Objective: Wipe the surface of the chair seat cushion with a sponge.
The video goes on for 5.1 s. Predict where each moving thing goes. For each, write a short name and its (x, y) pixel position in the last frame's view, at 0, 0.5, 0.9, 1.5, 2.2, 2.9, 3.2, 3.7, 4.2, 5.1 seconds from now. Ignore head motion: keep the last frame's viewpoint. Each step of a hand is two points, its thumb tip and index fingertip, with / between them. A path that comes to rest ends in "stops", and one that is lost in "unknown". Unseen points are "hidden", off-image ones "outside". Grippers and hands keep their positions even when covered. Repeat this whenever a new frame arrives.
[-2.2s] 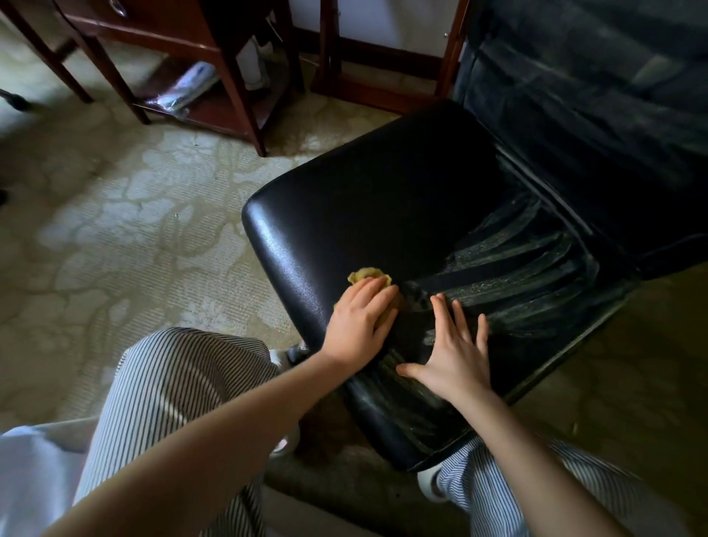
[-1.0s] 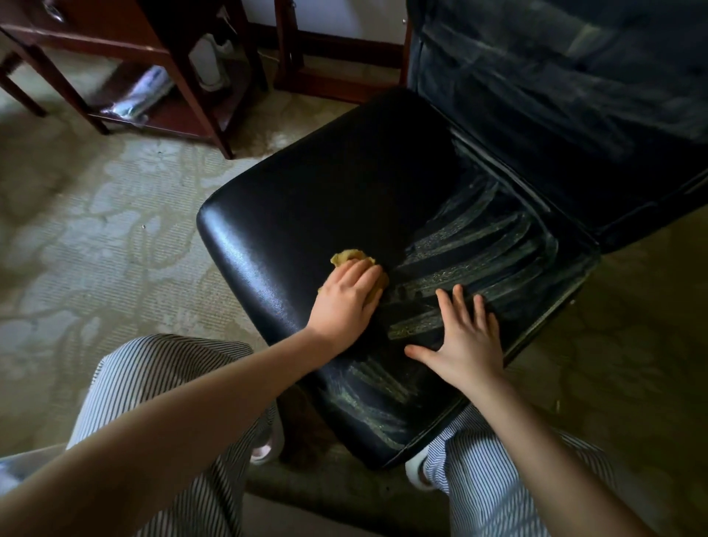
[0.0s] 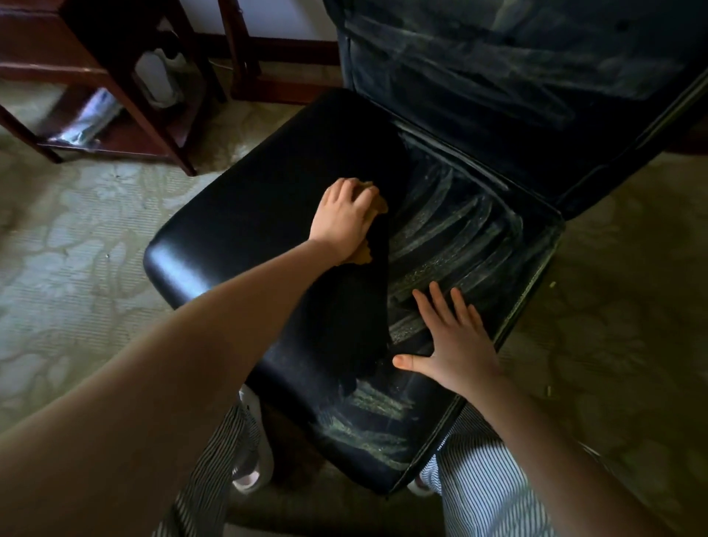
yellow sponge cloth: (365, 216) (384, 260) (379, 255) (391, 193) (379, 255) (383, 162) (405, 186) (418, 272) (374, 152) (450, 207)
black leather swivel chair: (393, 227) (395, 222) (393, 214) (402, 224) (394, 198) (400, 210) (401, 223) (397, 213) (399, 214) (399, 208)
left hand: (373, 207)/(371, 183) (391, 273)/(396, 248) (387, 248)/(393, 230) (396, 182)/(398, 162) (395, 223)/(405, 216) (388, 137)/(390, 130) (417, 168)/(422, 157) (431, 283)/(442, 273) (378, 120)/(378, 111) (466, 221)/(470, 209)
right hand: (390, 353)/(416, 281) (412, 344)/(428, 279) (437, 269)/(451, 244) (443, 261)/(452, 243) (447, 262)/(455, 241) (468, 244)/(473, 223) (468, 244)/(474, 226) (470, 244)/(472, 229) stops

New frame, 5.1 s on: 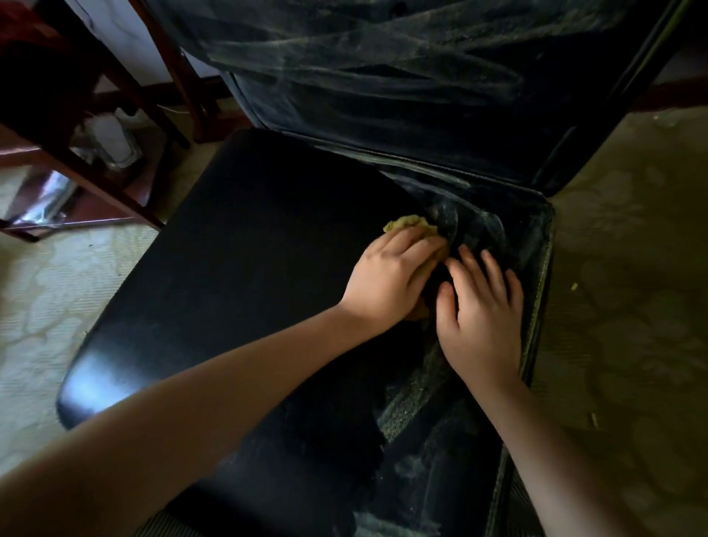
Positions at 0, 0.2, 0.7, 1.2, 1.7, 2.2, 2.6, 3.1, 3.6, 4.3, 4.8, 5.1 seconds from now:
yellow sponge cloth: (412, 244) (372, 233) (292, 174) (347, 188) (427, 241) (383, 200) (420, 205) (428, 229) (423, 260) (388, 433) (377, 380) (392, 428)
black leather swivel chair: (348, 255) (355, 281) (353, 258) (351, 259) (345, 250) (357, 271) (356, 274) (346, 232) (343, 255) (340, 265) (320, 295) (321, 296)
left hand: (433, 259)/(439, 240) (367, 198)/(377, 187) (290, 151)/(291, 137) (364, 168)/(362, 162) (448, 245)/(454, 232) (375, 169)/(371, 151) (440, 187)/(443, 172) (442, 233)/(455, 219) (433, 265)/(452, 248) (392, 460)/(418, 448) (390, 396)/(406, 373) (403, 464)/(420, 444)
right hand: (447, 283)/(450, 261) (446, 280)/(451, 256) (444, 281)/(451, 258) (442, 279)/(449, 258) (445, 281)/(448, 263) (451, 270)/(453, 248) (450, 270)/(455, 248) (452, 273)/(466, 252) (436, 342)/(462, 288) (467, 337)/(466, 290) outside/(443, 440) outside/(442, 442)

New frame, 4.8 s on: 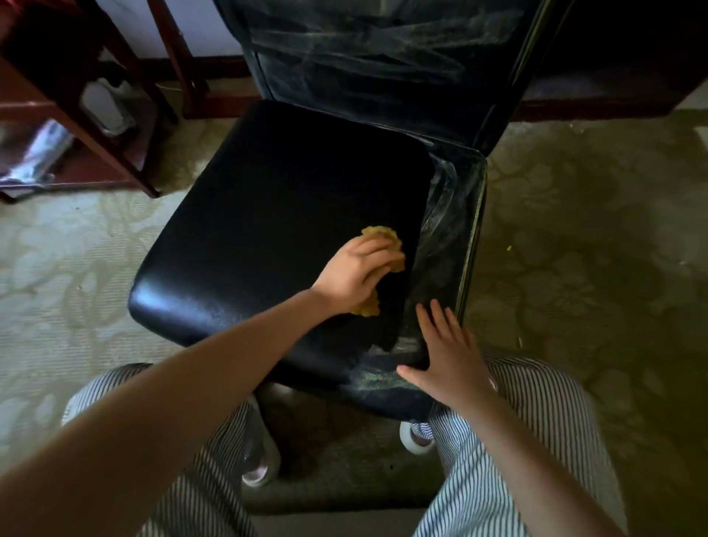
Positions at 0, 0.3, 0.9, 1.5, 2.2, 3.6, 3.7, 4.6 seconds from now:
yellow sponge cloth: (377, 260) (387, 289) (357, 374) (243, 373) (340, 418) (412, 268) (413, 264) (428, 164)
black leather swivel chair: (343, 202) (343, 203) (336, 207) (328, 210) (325, 218) (343, 208) (340, 208) (364, 174)
left hand: (387, 266)/(395, 258) (394, 307)/(404, 301) (353, 405)/(374, 400) (227, 365)/(222, 352) (345, 421)/(326, 399) (431, 270)/(440, 259) (433, 258)/(444, 247) (434, 150)/(441, 139)
right hand: (395, 355)/(419, 294) (395, 361)/(418, 297) (399, 362)/(420, 299) (387, 367)/(412, 303) (371, 372)/(398, 312) (430, 285)/(456, 251) (432, 277)/(459, 244) (434, 256)/(464, 218)

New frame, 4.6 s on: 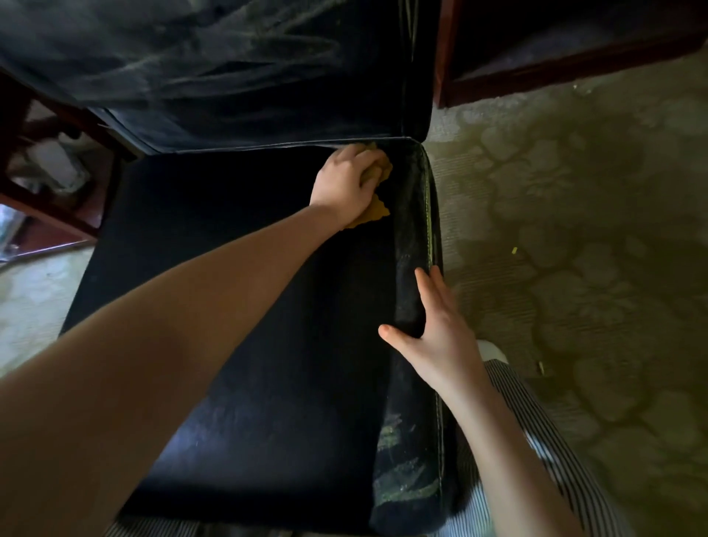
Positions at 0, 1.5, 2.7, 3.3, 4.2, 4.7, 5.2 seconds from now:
yellow sponge cloth: (371, 186) (404, 196) (407, 195) (390, 288) (349, 407) (338, 432) (296, 525)
black leather swivel chair: (265, 227) (275, 212) (276, 216) (272, 243) (254, 265) (243, 278) (247, 281)
left hand: (374, 168)/(382, 151) (410, 189)/(423, 174) (405, 175)/(414, 155) (397, 285)/(412, 271) (351, 422)/(375, 401) (343, 449)/(366, 425) outside
right hand: (379, 321)/(417, 259) (366, 338)/(432, 262) (373, 315)/(431, 257) (370, 356)/(426, 286) (352, 466)/(417, 363) outside/(390, 436) outside/(391, 441)

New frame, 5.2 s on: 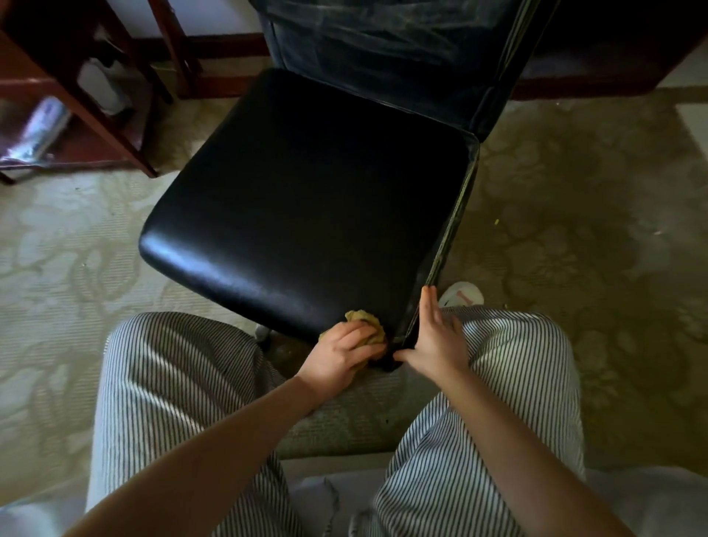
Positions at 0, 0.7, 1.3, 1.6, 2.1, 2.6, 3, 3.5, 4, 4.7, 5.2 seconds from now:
yellow sponge cloth: (362, 329) (218, 339) (184, 318) (192, 286) (171, 277) (231, 279) (183, 247) (173, 259) (164, 286) (187, 256) (236, 281)
black leather swivel chair: (348, 168) (349, 183) (323, 196) (318, 197) (312, 202) (319, 204) (318, 198) (310, 190) (305, 185) (297, 204) (307, 210)
left hand: (366, 353)/(382, 344) (219, 338)/(215, 326) (186, 319)/(173, 309) (200, 288)/(187, 274) (176, 279)/(164, 264) (243, 289)/(235, 267) (194, 253)/(190, 241) (160, 247)/(157, 238) (146, 278)/(156, 277) (163, 246)/(162, 237) (219, 271)/(221, 267)
right hand: (389, 349)/(427, 281) (313, 391)/(341, 320) (284, 307)/(274, 256) (270, 299)/(254, 249) (261, 295)/(249, 247) (266, 300)/(255, 251) (258, 303)/(252, 235) (259, 304)/(249, 243) (268, 310)/(262, 250) (234, 283)/(240, 224) (266, 291)/(255, 238)

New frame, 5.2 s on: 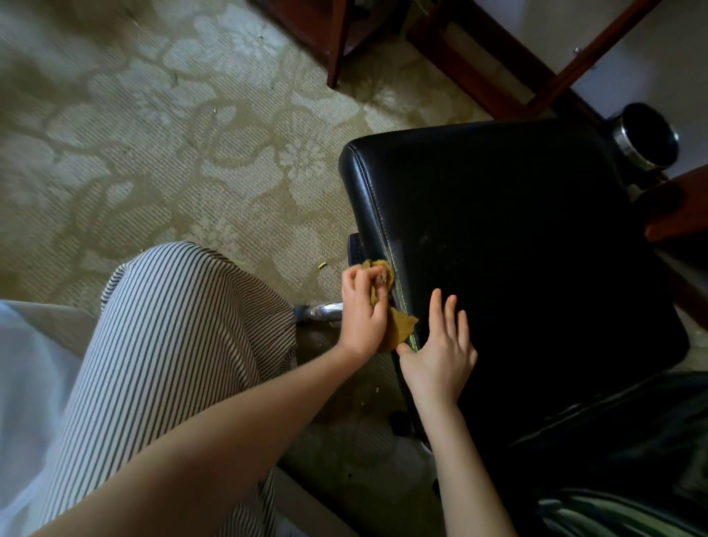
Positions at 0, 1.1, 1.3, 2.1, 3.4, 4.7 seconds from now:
yellow sponge cloth: (387, 304) (402, 309) (406, 326) (429, 298) (409, 385) (448, 292)
black leather swivel chair: (525, 321) (533, 340) (541, 340) (543, 340) (545, 341) (547, 344)
left hand: (383, 285)/(381, 276) (401, 320)/(410, 296) (409, 334)/(418, 312) (468, 314)/(470, 302) (415, 390)/(420, 377) (455, 298)/(451, 259)
right hand: (403, 338)/(443, 287) (411, 358)/(455, 315) (412, 361)/(455, 318) (385, 384)/(452, 337) (428, 415)/(454, 365) (426, 439)/(474, 416)

